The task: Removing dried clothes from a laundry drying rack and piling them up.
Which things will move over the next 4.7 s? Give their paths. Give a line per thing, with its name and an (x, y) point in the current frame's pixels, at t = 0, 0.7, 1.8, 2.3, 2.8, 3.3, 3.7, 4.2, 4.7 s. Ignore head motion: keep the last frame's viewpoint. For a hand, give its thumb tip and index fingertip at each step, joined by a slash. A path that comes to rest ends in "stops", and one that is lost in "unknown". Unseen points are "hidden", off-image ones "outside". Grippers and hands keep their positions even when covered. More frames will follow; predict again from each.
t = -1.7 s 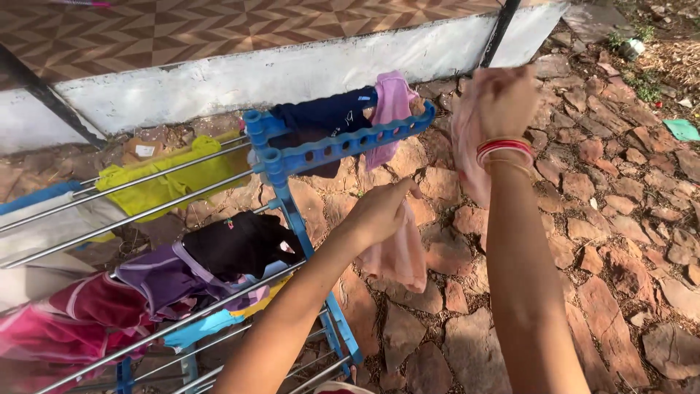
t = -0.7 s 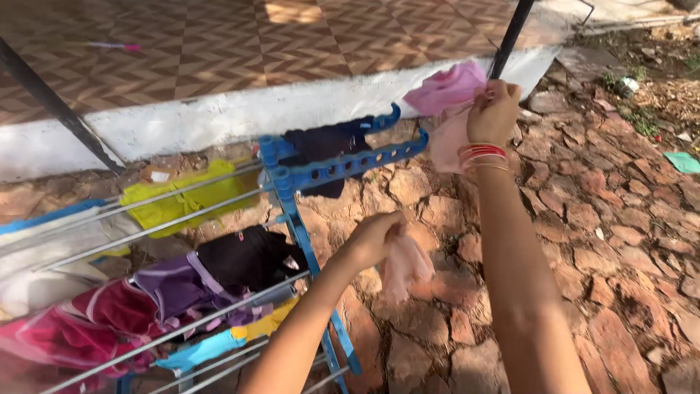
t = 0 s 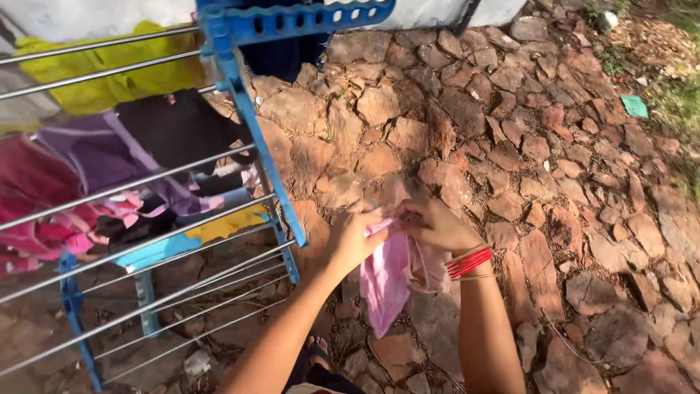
lilac-pink underwear: (384, 274) outside outside outside outside outside outside outside outside
peach underwear: (429, 260) (145, 341) outside outside outside outside outside outside outside
left hand: (390, 233)/(385, 216) (172, 389)/(175, 381) outside outside outside outside outside outside outside
right hand: (406, 230)/(396, 221) (191, 348)/(168, 326) outside outside outside outside outside outside outside

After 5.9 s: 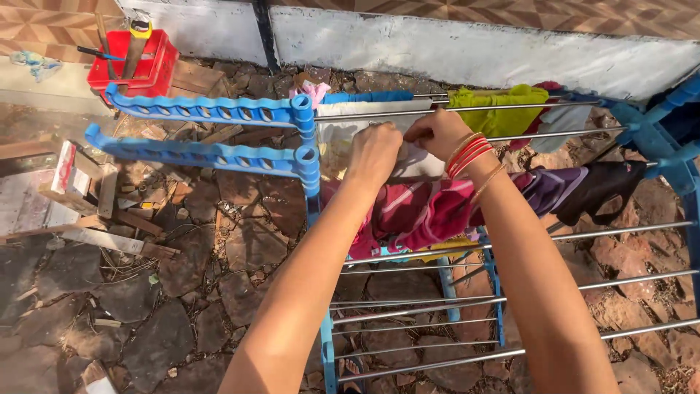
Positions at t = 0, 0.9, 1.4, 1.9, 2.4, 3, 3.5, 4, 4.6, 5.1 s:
pale yellow underwear: hidden (266, 47) (242, 44) outside outside outside outside outside outside outside
pink printed underwear: (315, 93) (300, 105) (323, 61) outside (214, 229) outside outside outside outside outside
left hand: (389, 142)/(390, 139) (239, 45)/(256, 35) (246, 52)/(240, 29) outside outside outside outside outside outside outside
right hand: (420, 142)/(408, 133) (309, 110)/(315, 102) (321, 44)/(320, 28) outside (39, 145)/(24, 142) outside outside outside outside outside

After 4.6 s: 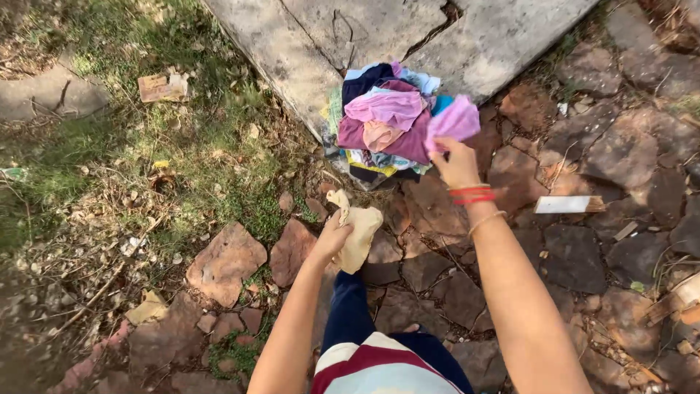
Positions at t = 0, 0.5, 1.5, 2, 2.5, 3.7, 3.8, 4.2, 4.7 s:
pale yellow underwear: (357, 233) (362, 206) (494, 245) (499, 243) (521, 311) (513, 312) (509, 336) (586, 226) (426, 248)
pink printed underwear: (453, 123) (389, 115) stops
left hand: (352, 227)/(349, 210) (335, 183)/(351, 175) (470, 221)/(491, 222) (436, 226)/(464, 220) (448, 297)/(458, 289) (488, 318)/(499, 308) (487, 344)/(497, 334) (529, 195)/(579, 188) (394, 218)/(400, 214)
right hand: (432, 154)/(435, 138) (410, 211)/(408, 201) (559, 284)/(557, 283) (565, 280)/(577, 258) (622, 346)/(630, 295) (565, 380)/(565, 370) outside (615, 304)/(612, 295) (485, 258)/(493, 252)

